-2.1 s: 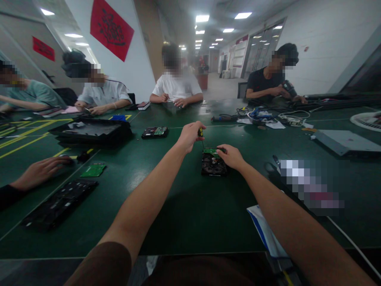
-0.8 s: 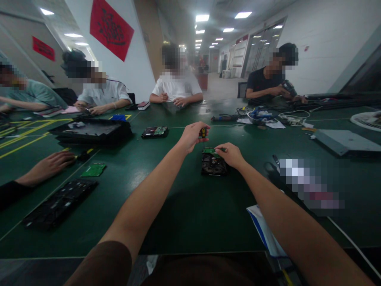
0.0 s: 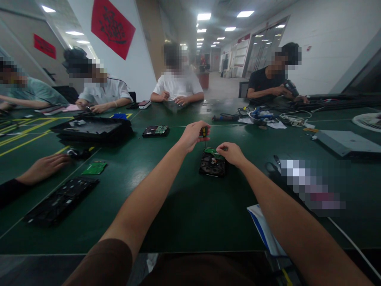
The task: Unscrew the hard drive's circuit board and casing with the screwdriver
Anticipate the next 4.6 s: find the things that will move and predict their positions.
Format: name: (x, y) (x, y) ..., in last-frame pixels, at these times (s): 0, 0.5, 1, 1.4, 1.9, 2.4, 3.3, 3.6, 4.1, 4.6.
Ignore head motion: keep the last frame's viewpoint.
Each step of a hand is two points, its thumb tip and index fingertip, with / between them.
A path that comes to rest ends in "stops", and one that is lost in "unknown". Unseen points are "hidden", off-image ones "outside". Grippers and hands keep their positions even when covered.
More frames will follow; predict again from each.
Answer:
right hand: (218, 149)/(218, 150) (220, 146)/(220, 148) (234, 149)/(232, 146) stops

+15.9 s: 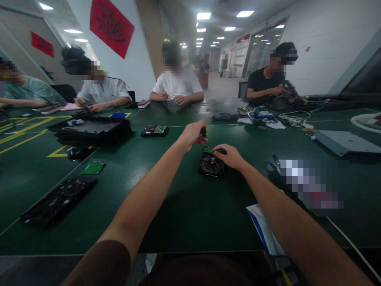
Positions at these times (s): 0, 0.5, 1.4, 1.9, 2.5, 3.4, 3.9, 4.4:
black and yellow screwdriver: (204, 136) (202, 134) (201, 132) (200, 134) (197, 138) (191, 144) (194, 143) (199, 139)
left hand: (206, 122)/(207, 128) (203, 120)/(206, 124) (202, 118)/(205, 123) (204, 119)/(205, 125) (208, 146)/(199, 151) (215, 167)/(202, 159) (217, 174)/(205, 158) (203, 173)/(208, 155)
right hand: (215, 152)/(213, 150) (215, 153)/(213, 150) (211, 153)/(211, 151) (236, 147)/(235, 147) (232, 149)/(231, 149) (221, 148)/(220, 149) (221, 148)/(220, 150) (220, 146)/(217, 146)

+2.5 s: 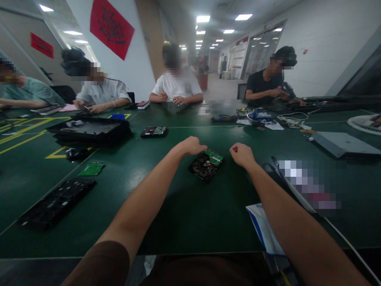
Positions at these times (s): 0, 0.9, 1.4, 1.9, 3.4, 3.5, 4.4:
black and yellow screwdriver: (196, 140) (191, 145) (194, 144) (198, 140) (187, 148) stops
black hard drive with green circuit board: (207, 164) (206, 165) (207, 164) (208, 162) (212, 158) (212, 158) (213, 155)
left hand: (208, 147)/(199, 152) (214, 168)/(202, 160) (217, 175)/(204, 159) (202, 174)/(207, 156) (202, 166)/(194, 162) (204, 165)/(195, 162) (204, 172)/(204, 149)
right hand: (231, 150)/(231, 151) (220, 149)/(219, 151) (220, 150)/(219, 152) (219, 148)/(217, 147) (225, 144)/(223, 151) (225, 144)/(224, 151) (222, 143)/(222, 140)

